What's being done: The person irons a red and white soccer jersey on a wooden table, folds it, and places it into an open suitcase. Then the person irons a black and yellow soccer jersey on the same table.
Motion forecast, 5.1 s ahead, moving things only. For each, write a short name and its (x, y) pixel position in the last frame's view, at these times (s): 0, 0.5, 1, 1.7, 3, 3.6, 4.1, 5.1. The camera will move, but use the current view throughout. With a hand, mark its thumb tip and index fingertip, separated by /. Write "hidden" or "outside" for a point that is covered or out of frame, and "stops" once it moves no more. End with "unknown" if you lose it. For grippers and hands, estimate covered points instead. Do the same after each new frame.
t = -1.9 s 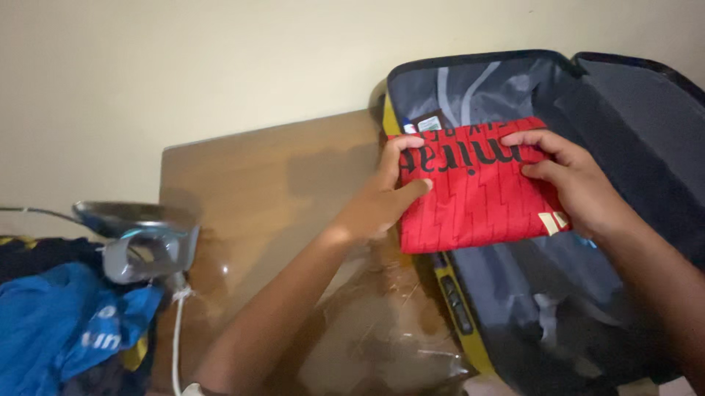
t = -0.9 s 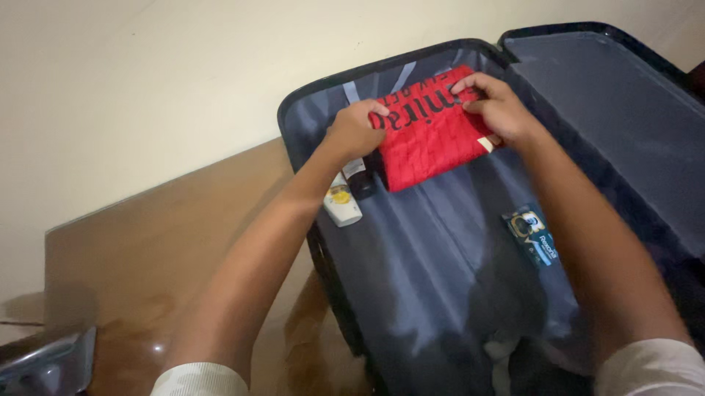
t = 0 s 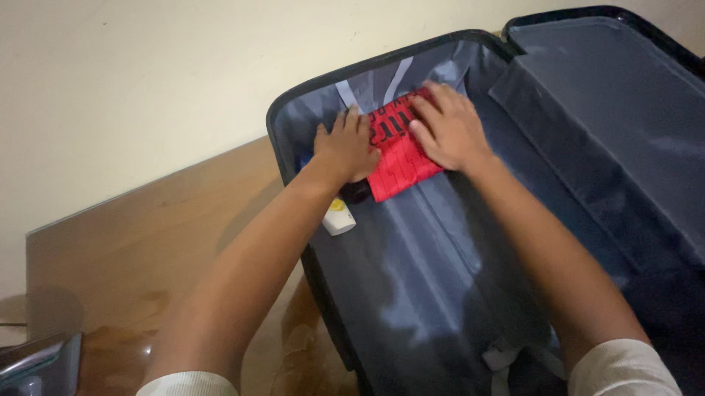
folded red soccer jersey: (403, 147) (399, 144) (398, 149) (387, 179) stops
left hand: (379, 153)/(363, 113) (379, 170)/(356, 115) (375, 175)/(356, 124) (350, 151)/(336, 109) outside/(118, 395) outside outside outside
right hand: (415, 127)/(413, 102) (409, 132)/(410, 101) (411, 131)/(415, 103) (370, 134)/(369, 109) (102, 280)/(107, 272) outside outside outside

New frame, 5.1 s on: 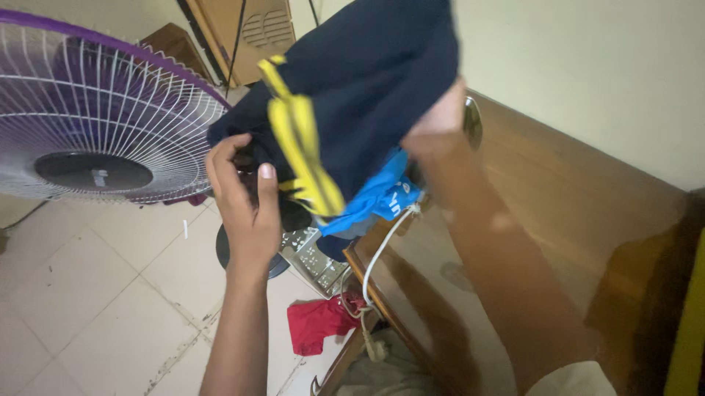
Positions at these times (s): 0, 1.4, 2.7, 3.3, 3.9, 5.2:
black and yellow number 9 jersey: (347, 99) (564, 252) (560, 238) (585, 252) (562, 258) (537, 259)
left hand: (269, 163)/(244, 138) (555, 268)/(554, 232) (558, 214)/(567, 187) (568, 217)/(570, 198) (572, 249)/(572, 223) (540, 243)/(533, 249)
right hand: (435, 42)/(397, 20) (645, 228)/(648, 205) (617, 233)/(634, 226) (665, 251)/(654, 256) (622, 240)/(632, 239) (589, 260)/(640, 236)

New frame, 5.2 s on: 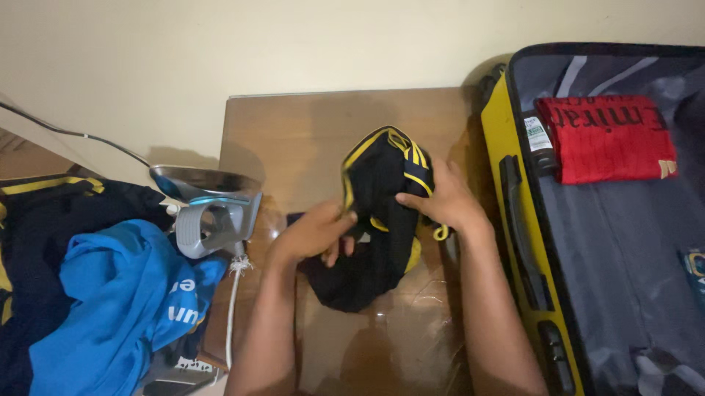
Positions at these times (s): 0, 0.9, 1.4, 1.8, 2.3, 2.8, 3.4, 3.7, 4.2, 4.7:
black and yellow number 9 jersey: (374, 220) (372, 217) (367, 224) (364, 213) (364, 214) (374, 205) (377, 209) (383, 221) (399, 230) (396, 242)
left hand: (353, 219)/(354, 226) (359, 209)/(347, 181) (347, 209)/(328, 179) (342, 206)/(313, 177) (344, 215)/(331, 169) (349, 211)/(337, 171) (365, 287)/(345, 281) (366, 299)/(350, 286) (375, 305)/(381, 297) (372, 304)/(379, 289)
right hand: (406, 197)/(428, 149) (401, 193)/(423, 167) (428, 188)/(416, 170) (453, 171)/(465, 126) (394, 191)/(393, 176) (434, 176)/(427, 149) (410, 181)/(417, 166) (404, 236)/(427, 211) (417, 308)/(421, 275) (418, 296)/(421, 296)

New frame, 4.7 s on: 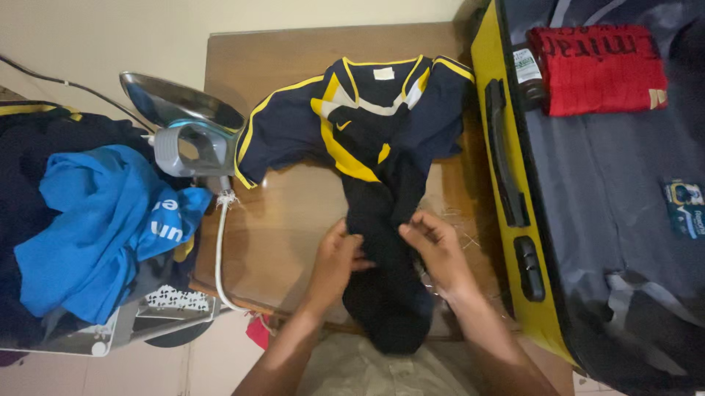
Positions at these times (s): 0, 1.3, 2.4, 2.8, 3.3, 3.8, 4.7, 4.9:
black and yellow number 9 jersey: (380, 176) (371, 190) (368, 198) (355, 196) (360, 201) (352, 206) (370, 190) (367, 185)
left hand: (358, 237)/(366, 224) (303, 248)/(288, 222) (255, 314)/(260, 299) (279, 277)/(257, 260) (240, 267)/(228, 265) (281, 258)/(265, 239) (342, 125)/(319, 94) (337, 111)/(322, 81)
right hand: (402, 226)/(404, 225) (444, 237)/(421, 222) (432, 241)/(458, 199) (391, 268)/(358, 223) (413, 275)/(425, 275) (405, 234)/(420, 198) (405, 109)/(442, 80) (405, 107)/(444, 79)

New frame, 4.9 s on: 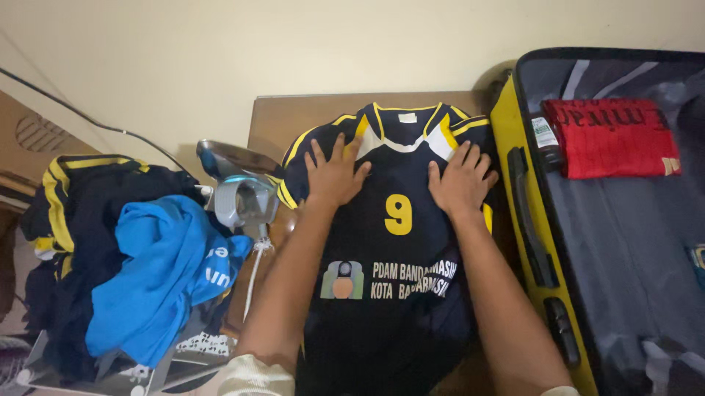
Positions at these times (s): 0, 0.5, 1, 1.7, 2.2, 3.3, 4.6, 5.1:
black and yellow number 9 jersey: (393, 236) (392, 229) (390, 218) (369, 213) (364, 216) (360, 223) (375, 247) (387, 243)
left hand: (369, 167)/(357, 138) (362, 152)/(328, 136) (342, 134)/(316, 102) (358, 142)/(340, 119) (361, 142)/(346, 119) (378, 231)/(375, 200) (338, 352)/(299, 291) (319, 345)/(278, 296)
right hand: (433, 166)/(470, 142) (433, 163)/(469, 141) (429, 160)/(472, 129) (421, 150)/(458, 124) (420, 148)/(459, 121) (389, 185)/(410, 153) (432, 385)/(450, 305) (486, 379)/(482, 315)

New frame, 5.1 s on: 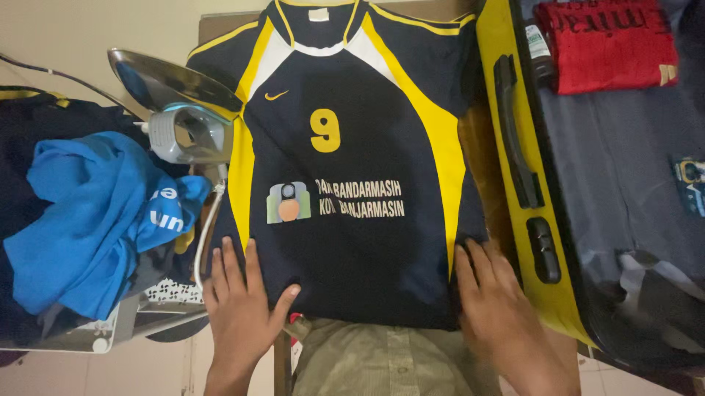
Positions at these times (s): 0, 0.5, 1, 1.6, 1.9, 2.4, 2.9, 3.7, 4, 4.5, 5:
black and yellow number 9 jersey: (344, 165) (342, 167) (318, 171) (263, 183) stops
gray and chrome clothes iron: (182, 112) (182, 112) (182, 112) (182, 112) (165, 129) (174, 91) (299, 99) (296, 166) (263, 269) (318, 231) (311, 243)
left hand: (296, 287)/(246, 244) (275, 286)/(224, 256) (265, 290)/(213, 257) (260, 293)/(229, 261) (260, 296)/(228, 262) (250, 311)/(244, 287) (222, 232)/(216, 206) (263, 277)/(237, 232) (254, 272)/(229, 235) (264, 358)/(257, 354) (263, 372)/(258, 374)
right hand: (463, 302)/(458, 243) (432, 270)/(473, 224) (419, 244)/(460, 203) (207, 199)/(199, 154) (179, 185)/(176, 168) (203, 155)/(191, 136) (319, 79)/(299, 85) (334, 121)/(305, 134) (330, 235)/(294, 245) (368, 230)/(339, 223) (346, 245)/(322, 240)

